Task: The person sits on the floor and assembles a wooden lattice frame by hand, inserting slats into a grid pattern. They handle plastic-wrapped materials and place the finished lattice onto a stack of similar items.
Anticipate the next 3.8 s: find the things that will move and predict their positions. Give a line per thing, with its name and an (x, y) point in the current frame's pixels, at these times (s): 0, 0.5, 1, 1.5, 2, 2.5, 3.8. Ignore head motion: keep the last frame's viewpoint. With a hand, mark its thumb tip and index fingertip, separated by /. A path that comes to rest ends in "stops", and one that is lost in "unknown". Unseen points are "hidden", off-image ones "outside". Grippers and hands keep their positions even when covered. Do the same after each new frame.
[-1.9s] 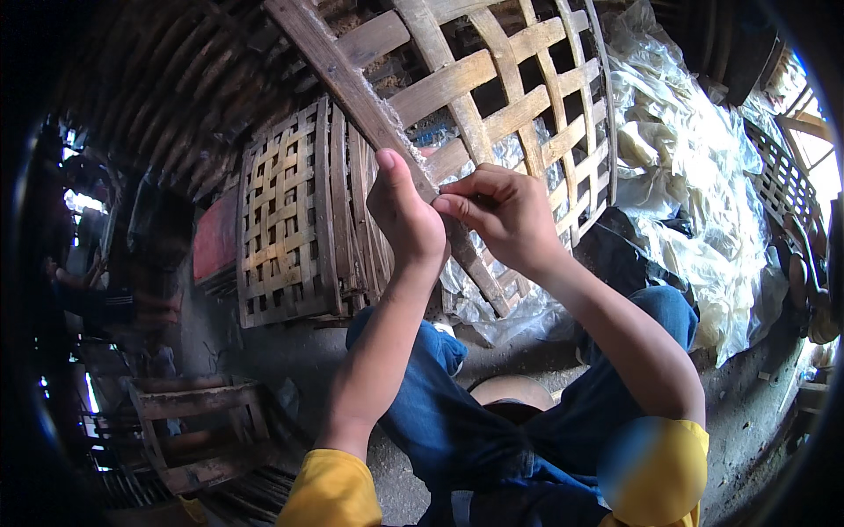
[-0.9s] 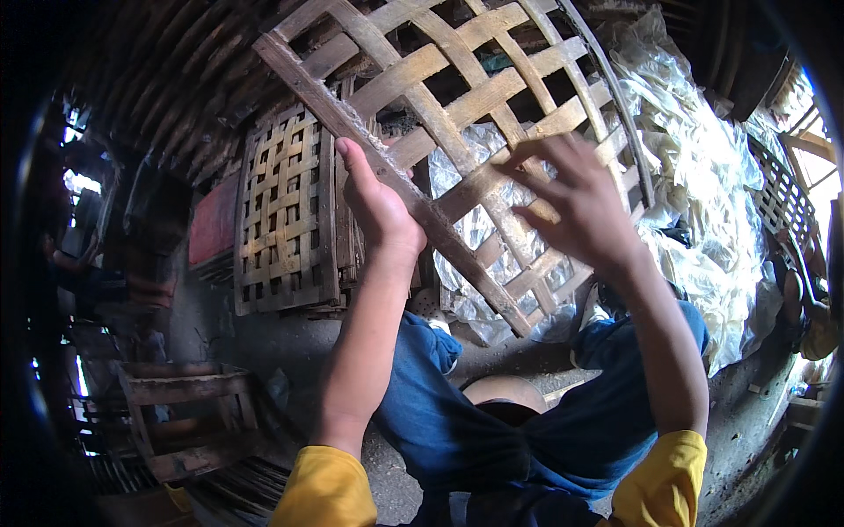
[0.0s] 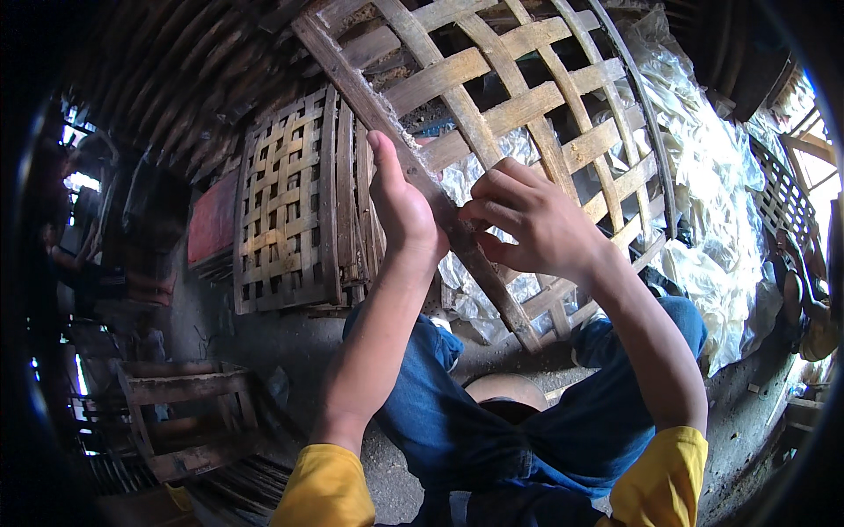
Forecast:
woven bamboo lattice tray with wooden frame: (527, 138) (529, 135) (497, 136) (488, 136) (500, 136) stops
left hand: (364, 137)/(428, 141) (370, 133)/(429, 140) (338, 134)/(394, 130) (308, 146)/(349, 133) (320, 138)/(355, 123) (329, 137)/(372, 130) (332, 137)/(374, 131)
right hand: (486, 239)/(476, 216) (488, 249)/(484, 229) (590, 155)/(594, 140) (679, 133)/(686, 123) (492, 254)/(482, 238) (484, 259)/(490, 252) (475, 254)/(470, 245)

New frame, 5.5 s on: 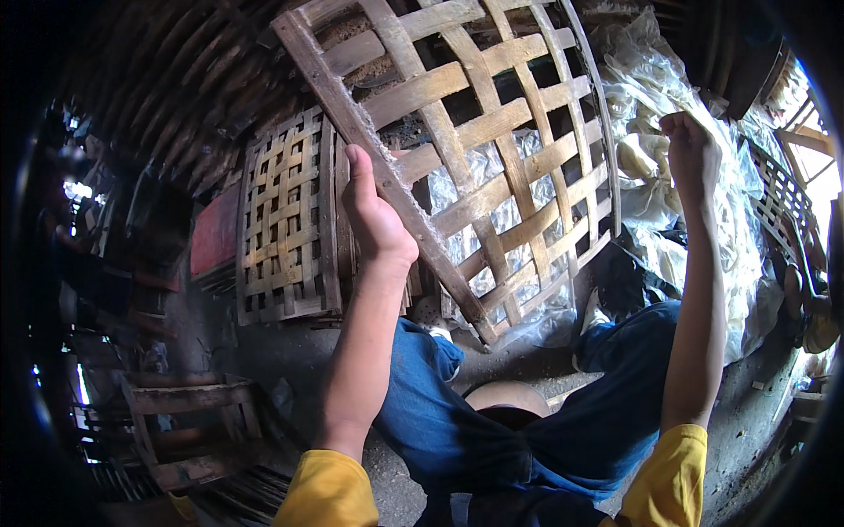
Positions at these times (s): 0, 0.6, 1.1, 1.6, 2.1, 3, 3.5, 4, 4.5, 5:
woven bamboo lattice tray with wooden frame: (494, 145) (536, 137) (569, 151) (562, 150) (519, 140) (536, 146) (555, 150) (578, 162) (502, 141) (492, 146)
left hand: (342, 150)/(389, 151) (400, 146)/(451, 150) (444, 149)/(492, 158) (439, 154)/(484, 161) (393, 143)/(434, 157) (416, 145)/(453, 160) (433, 145)/(469, 149) (457, 153)/(495, 171) (377, 142)/(419, 157) (342, 143)/(391, 150)
right hand: (671, 126)/(664, 117) (568, 136)/(552, 117) (489, 186)/(478, 155) (486, 188)/(489, 173) (622, 121)/(625, 103) (652, 108)/(657, 92) (512, 185)/(506, 164) (498, 193)/(498, 177) (646, 114)/(654, 89) (640, 135)/(640, 113)

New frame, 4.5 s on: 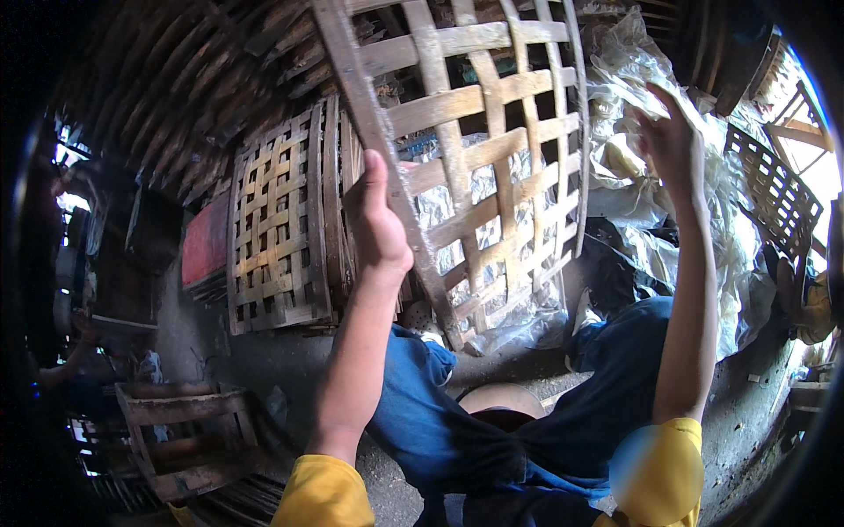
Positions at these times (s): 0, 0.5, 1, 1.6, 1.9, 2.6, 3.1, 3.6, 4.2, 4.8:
woven bamboo lattice tray with wooden frame: (488, 148) (479, 153) (476, 155) (484, 156) (488, 156) (503, 149) (533, 162) (532, 164) (514, 152) (524, 161)
left hand: (363, 152)/(405, 166) (328, 154)/(377, 160) (319, 159)/(366, 158) (329, 156)/(373, 158) (336, 154)/(375, 154) (360, 160)/(406, 165) (383, 170)/(433, 184) (389, 169)/(436, 183) (363, 159)/(413, 166) (374, 151)/(420, 161)
right hand: (633, 115)/(641, 90) (628, 137)/(628, 115) (539, 190)/(533, 162) (543, 173)/(539, 166) (551, 183)/(548, 174) (660, 117)/(666, 105) (598, 127)/(602, 112) (589, 124)/(592, 112) (657, 126)/(663, 117) (652, 107)/(646, 119)

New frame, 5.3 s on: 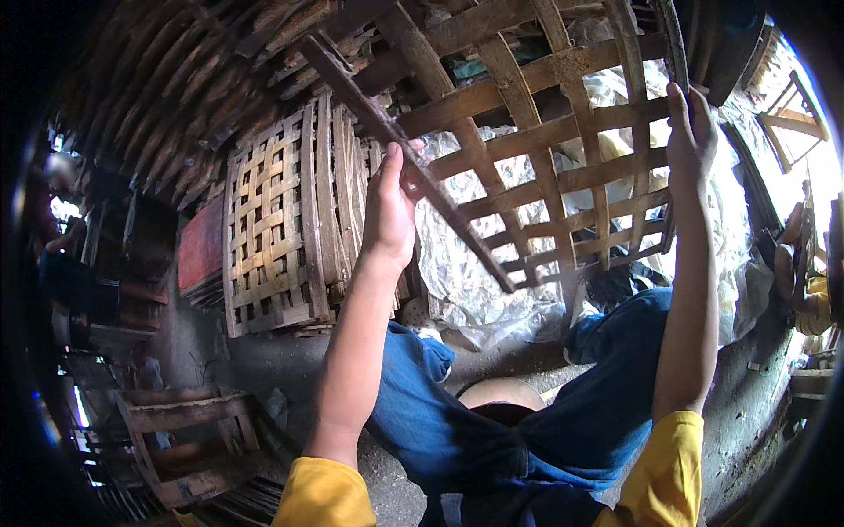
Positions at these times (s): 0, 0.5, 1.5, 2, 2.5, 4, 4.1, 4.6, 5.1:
woven bamboo lattice tray with wooden frame: (534, 132) (556, 150) (532, 93) (695, 89) (694, 301) (696, 365) (693, 363) (702, 370) (695, 364)
left hand: (393, 145)/(416, 141) (425, 156)/(475, 157) (434, 151)/(441, 127) (582, 92)/(567, 61) (605, 296)/(607, 271) (650, 362)/(653, 335) (646, 359)/(648, 330) (654, 371)/(655, 341) (646, 366)/(647, 336)
right hand: (671, 88)/(672, 87) (515, 192)/(512, 177) (490, 232)/(491, 201) (675, 132)/(729, 79) (695, 411)/(706, 417) (620, 446)/(633, 447) (613, 469)/(615, 480) (680, 324)/(721, 295) (637, 459)/(642, 463)

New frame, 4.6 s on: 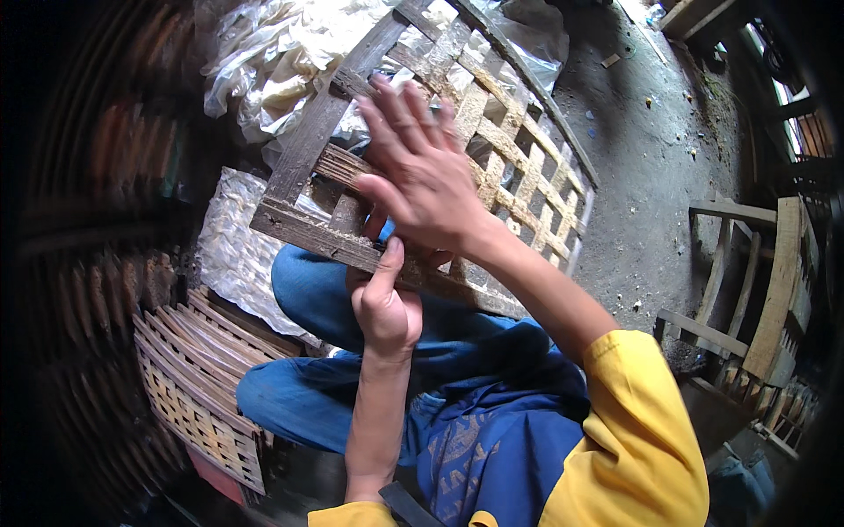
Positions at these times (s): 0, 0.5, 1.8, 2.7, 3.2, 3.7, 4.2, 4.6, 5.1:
woven bamboo lattice tray with wooden frame: (468, 158) (451, 166) (428, 149) (419, 157) (409, 165) (415, 162) (425, 159) (411, 168) (436, 148)
left hand: (392, 239)/(381, 206) (381, 245)/(371, 213) (402, 275)/(371, 222) (416, 280)/(397, 225) (407, 291)/(380, 233) (400, 284)/(378, 229) (393, 276)/(362, 226) (383, 288)/(350, 236) (399, 275)/(373, 223)
right hand: (362, 177)/(372, 98) (587, 246)/(601, 239) (324, 151)/(322, 71) (509, 114)/(512, 112) (496, 116)/(501, 117) (571, 143)/(578, 135) (345, 177)/(355, 96) (570, 244)/(576, 247) (315, 183)/(301, 106)

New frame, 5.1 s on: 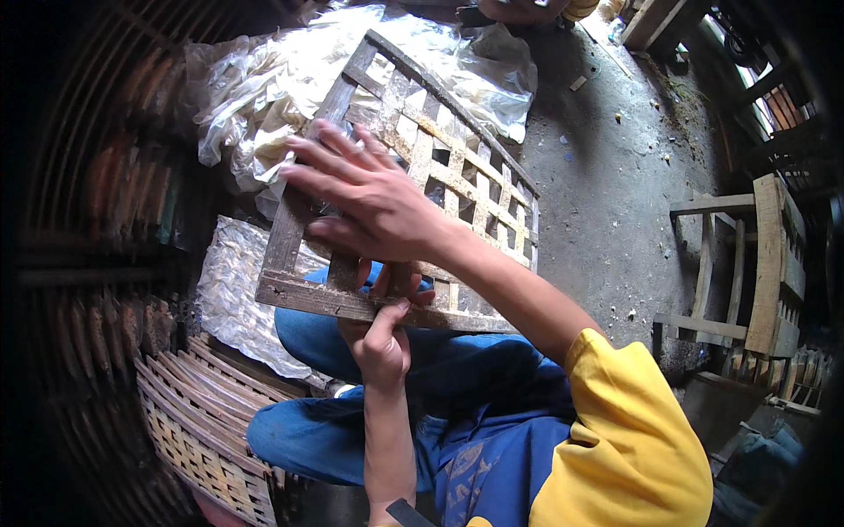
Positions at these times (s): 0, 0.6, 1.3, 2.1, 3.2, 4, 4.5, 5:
woven bamboo lattice tray with wooden frame: (422, 187) (406, 205) (414, 205) (416, 212) (568, 110) (445, 198) (426, 190) (419, 210)
left hand: (399, 305)/(371, 260) (399, 301)/(369, 261) (397, 301)/(367, 258) (398, 309)/(367, 272) (350, 225)/(343, 208) (304, 266)/(351, 272) (333, 256)/(370, 265) (328, 270)/(367, 278)
right hand: (319, 224)/(302, 155) (452, 174)/(458, 142) (540, 252)/(552, 250) (536, 272)/(550, 260) (678, 131)/(657, 95) (493, 98)/(474, 86) (396, 207)/(406, 141) (498, 222)/(510, 194)

